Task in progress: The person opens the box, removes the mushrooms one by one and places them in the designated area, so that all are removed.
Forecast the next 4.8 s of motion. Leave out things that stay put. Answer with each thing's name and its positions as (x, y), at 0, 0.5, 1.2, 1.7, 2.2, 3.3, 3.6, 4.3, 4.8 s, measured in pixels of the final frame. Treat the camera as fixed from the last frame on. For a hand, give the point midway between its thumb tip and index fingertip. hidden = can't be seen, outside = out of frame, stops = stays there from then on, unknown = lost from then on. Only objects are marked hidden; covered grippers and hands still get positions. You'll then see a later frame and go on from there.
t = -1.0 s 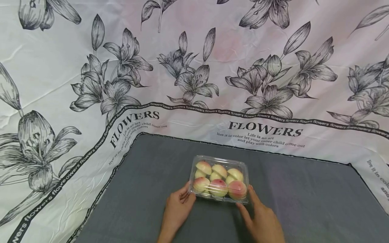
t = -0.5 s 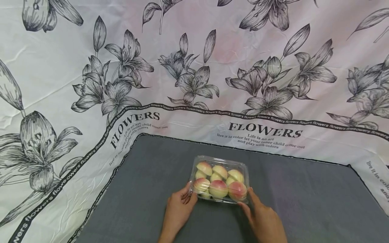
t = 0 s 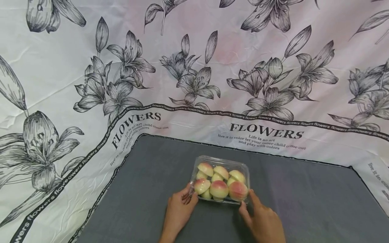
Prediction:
right hand: (248, 196) (249, 194) (255, 188) (258, 173) (258, 163) (257, 144) (256, 145) (253, 150) (251, 152)

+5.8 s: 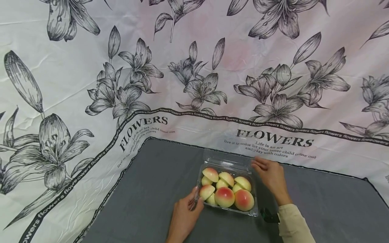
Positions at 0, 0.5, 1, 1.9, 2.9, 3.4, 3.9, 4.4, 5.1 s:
yellow mushroom with red-tinged cap: (225, 197) (225, 197) (225, 197) (225, 197) (225, 197) (225, 197) (225, 197) (225, 197) (221, 205)
right hand: (255, 160) (254, 161) (254, 162) (253, 168) (253, 172) (249, 183) (238, 201) (229, 207) (228, 205)

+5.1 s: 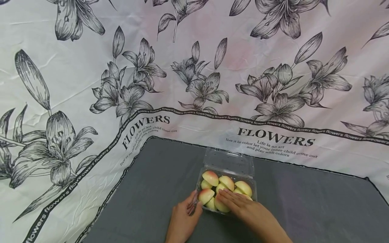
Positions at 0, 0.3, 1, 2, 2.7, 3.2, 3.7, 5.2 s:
yellow mushroom with red-tinged cap: (223, 202) (223, 202) (233, 193) (266, 183) (271, 185) (271, 187) stops
right hand: (230, 203) (228, 202) (238, 193) (274, 180) (278, 178) (276, 180) (274, 180) (273, 181)

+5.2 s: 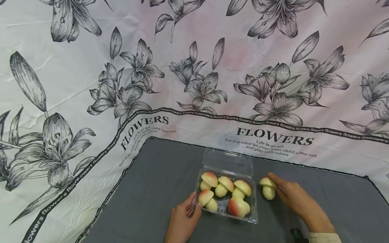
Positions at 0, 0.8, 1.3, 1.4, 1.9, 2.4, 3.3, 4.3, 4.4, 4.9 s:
yellow mushroom with red-tinged cap: (239, 207) (239, 207) (239, 207) (239, 207) (239, 207) (237, 208) (236, 208) (239, 202) (240, 202) (249, 199)
right hand: (273, 181) (263, 180) (248, 199) (248, 206) (239, 216) (236, 218) (234, 214) (247, 199) (249, 199) (256, 194)

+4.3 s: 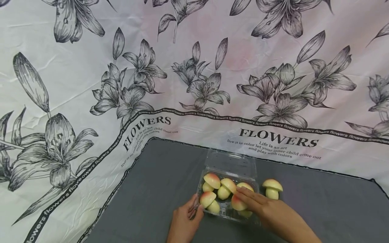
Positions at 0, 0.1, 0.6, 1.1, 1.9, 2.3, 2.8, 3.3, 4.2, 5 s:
yellow mushroom with red-tinged cap: (242, 205) (243, 204) (252, 202) (270, 198) (295, 199) (299, 197) (299, 195) (297, 195) stops
right hand: (250, 202) (252, 201) (259, 196) (276, 195) (297, 194) (302, 191) (301, 188) (298, 187) stops

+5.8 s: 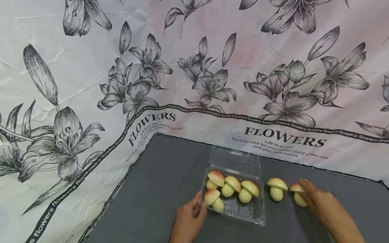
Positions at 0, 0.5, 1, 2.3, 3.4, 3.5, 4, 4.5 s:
right hand: (300, 186) (303, 181) (302, 175) (262, 173) (223, 192) (221, 194) (213, 197) (212, 197)

